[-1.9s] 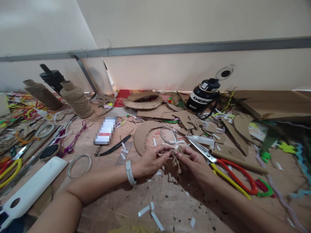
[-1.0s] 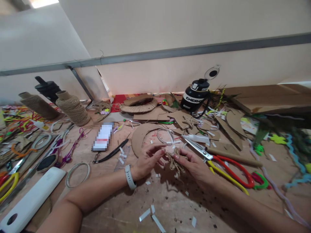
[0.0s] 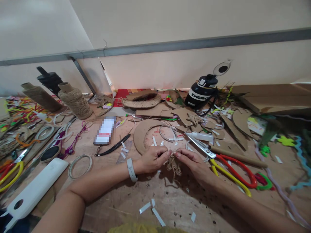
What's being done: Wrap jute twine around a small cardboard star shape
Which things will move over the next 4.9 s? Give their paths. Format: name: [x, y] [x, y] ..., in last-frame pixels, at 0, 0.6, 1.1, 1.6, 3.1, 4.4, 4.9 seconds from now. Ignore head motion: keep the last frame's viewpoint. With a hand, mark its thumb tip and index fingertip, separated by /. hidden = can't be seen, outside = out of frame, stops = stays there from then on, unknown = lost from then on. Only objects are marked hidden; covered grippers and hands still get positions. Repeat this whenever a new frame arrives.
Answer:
small twine-wrapped cardboard star: [172, 161] [173, 160] [175, 157] [173, 148] [171, 144] [166, 151] [167, 151]
strand of jute twine: [175, 172] [173, 172] [173, 171] [171, 165] [168, 162] [166, 165] [165, 167]
left hand: [173, 152]/[162, 159] [173, 152]/[163, 160] [173, 153]/[165, 164] [170, 148]/[163, 158] [168, 148]/[165, 158] [173, 147]/[168, 151] [173, 148]/[168, 151]
right hand: [174, 153]/[173, 159] [175, 153]/[173, 158] [177, 148]/[176, 154] [174, 153]/[175, 162] [176, 154]/[177, 161] [173, 159]/[174, 162] [175, 160]/[174, 165]

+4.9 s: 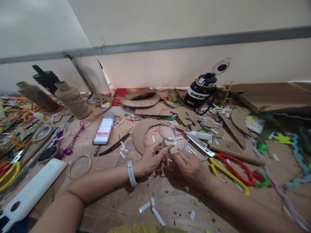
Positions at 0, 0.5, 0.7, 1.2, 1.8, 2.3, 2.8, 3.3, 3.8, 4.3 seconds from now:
small twine-wrapped cardboard star: [166, 150] [168, 153] [167, 155] [168, 158] [170, 158] [168, 163] [168, 159] [168, 161] [168, 156] [166, 163]
strand of jute twine: [164, 166] [165, 173] [165, 175] [164, 177] [163, 170] [160, 169] [159, 167] [158, 171] [157, 182] [154, 181]
left hand: [173, 147]/[167, 150] [172, 148]/[168, 152] [174, 151]/[168, 152] [171, 149]/[168, 151] [172, 150]/[167, 155] [175, 154]/[167, 161] [167, 145]/[163, 156] [170, 152]/[161, 160] [168, 159]/[161, 160] [165, 153]/[160, 158]
right hand: [175, 159]/[173, 164] [177, 152]/[173, 149] [176, 154]/[172, 151] [177, 157]/[174, 159] [179, 151]/[174, 147] [175, 160]/[172, 160] [175, 155]/[172, 155] [172, 155]/[169, 149] [172, 155]/[168, 152] [171, 160]/[167, 160]

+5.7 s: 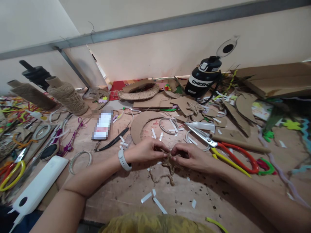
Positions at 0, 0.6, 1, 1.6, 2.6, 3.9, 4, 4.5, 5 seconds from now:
small twine-wrapped cardboard star: [169, 162] [170, 162] [169, 157] [171, 152] [172, 150] [172, 147] [172, 147] [172, 147] [172, 151]
strand of jute twine: [157, 181] [157, 181] [157, 182] [161, 190] [163, 193] [163, 191] stops
left hand: [168, 157]/[170, 154] [169, 156]/[172, 155] [167, 151]/[170, 152] [170, 154]/[171, 160] [178, 147]/[170, 157] [178, 148]/[169, 148] [178, 148]/[169, 148] [179, 149]/[170, 148] [179, 150]/[171, 152]
right hand: [173, 157]/[172, 159] [173, 157]/[173, 161] [176, 154]/[175, 157] [175, 148]/[175, 152] [175, 147]/[172, 149] [175, 146]/[173, 147] [174, 146]/[174, 147] [176, 145]/[174, 147] [174, 146]/[176, 150]

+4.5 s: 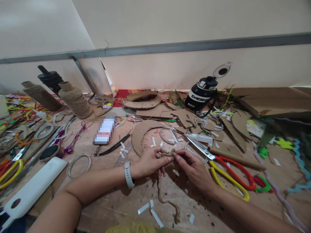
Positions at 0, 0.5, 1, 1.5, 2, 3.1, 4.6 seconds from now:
small twine-wrapped cardboard star: [172, 157] [172, 160] [172, 164] [172, 161] [171, 163] [173, 159] [174, 160]
right hand: [175, 155]/[173, 157] [174, 156]/[175, 160] [174, 155]/[175, 160] [173, 158]/[171, 155] [175, 157]/[172, 156] [179, 150]/[180, 163] [176, 157]/[177, 164]

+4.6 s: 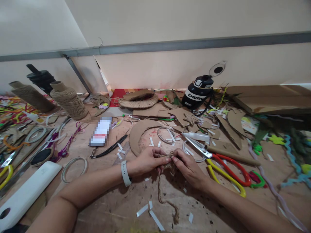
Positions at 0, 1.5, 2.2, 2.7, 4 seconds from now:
small twine-wrapped cardboard star: [172, 160] [171, 164] [171, 165] [169, 168] [171, 165]
strand of jute twine: [160, 200] [157, 194] [156, 189] stops
left hand: [175, 159]/[167, 160] [171, 165]/[169, 156] [168, 159]/[171, 158] stops

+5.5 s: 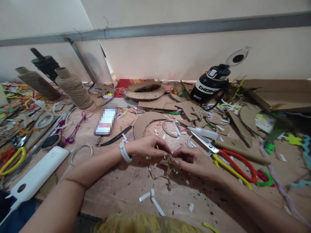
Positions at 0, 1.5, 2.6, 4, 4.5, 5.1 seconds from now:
small twine-wrapped cardboard star: [171, 164] [174, 156] [174, 154] [172, 155] stops
strand of jute twine: [155, 177] [161, 176] [160, 176] [157, 173] [154, 171] [155, 171]
left hand: [167, 156]/[171, 156] [173, 156]/[176, 159] [170, 150]/[173, 147] [171, 148]/[174, 146] [169, 149]/[173, 149] [169, 148]/[173, 149]
right hand: [173, 160]/[172, 160] [176, 150]/[174, 155] [178, 148]/[174, 151] [176, 150]/[173, 153] [174, 153]/[173, 154] [173, 152]/[175, 154]

